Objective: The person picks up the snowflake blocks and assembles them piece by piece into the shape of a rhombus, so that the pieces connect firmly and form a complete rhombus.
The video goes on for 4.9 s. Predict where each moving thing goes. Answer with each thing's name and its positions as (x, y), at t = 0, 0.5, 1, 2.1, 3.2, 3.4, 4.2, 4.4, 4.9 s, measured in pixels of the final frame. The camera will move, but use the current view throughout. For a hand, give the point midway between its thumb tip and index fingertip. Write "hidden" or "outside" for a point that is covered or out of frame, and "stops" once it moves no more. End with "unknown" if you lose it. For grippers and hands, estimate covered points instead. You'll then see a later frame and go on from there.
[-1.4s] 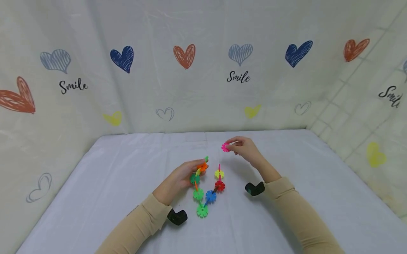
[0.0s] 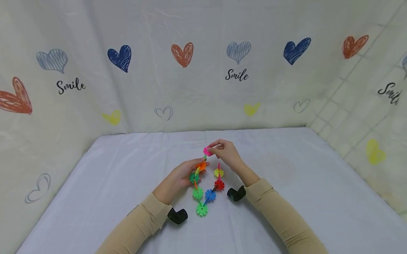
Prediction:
pink snowflake block: (207, 152) (206, 154) (205, 156) (201, 150) (197, 152) stops
left hand: (211, 160) (211, 160) (210, 162) (202, 156) stops
right hand: (214, 148) (213, 151) (212, 154) (222, 167) (207, 160) stops

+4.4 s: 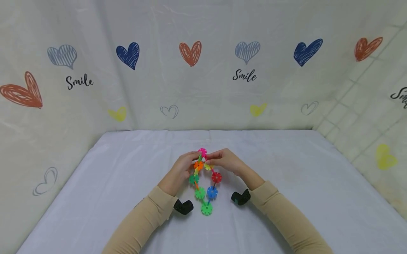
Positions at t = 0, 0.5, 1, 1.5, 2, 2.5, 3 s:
pink snowflake block: (202, 152) (202, 153) (204, 153) (205, 153) (210, 150) (210, 146) (205, 142)
multicolored snowflake block assembly: (205, 183) (206, 184) (207, 184) (208, 182) (210, 178) (210, 170) (206, 164)
left hand: (207, 152) (206, 153) (209, 154) (209, 156) (205, 172) (204, 163) (201, 158)
right hand: (211, 161) (211, 161) (213, 160) (214, 159) (219, 156) (218, 150) (222, 154)

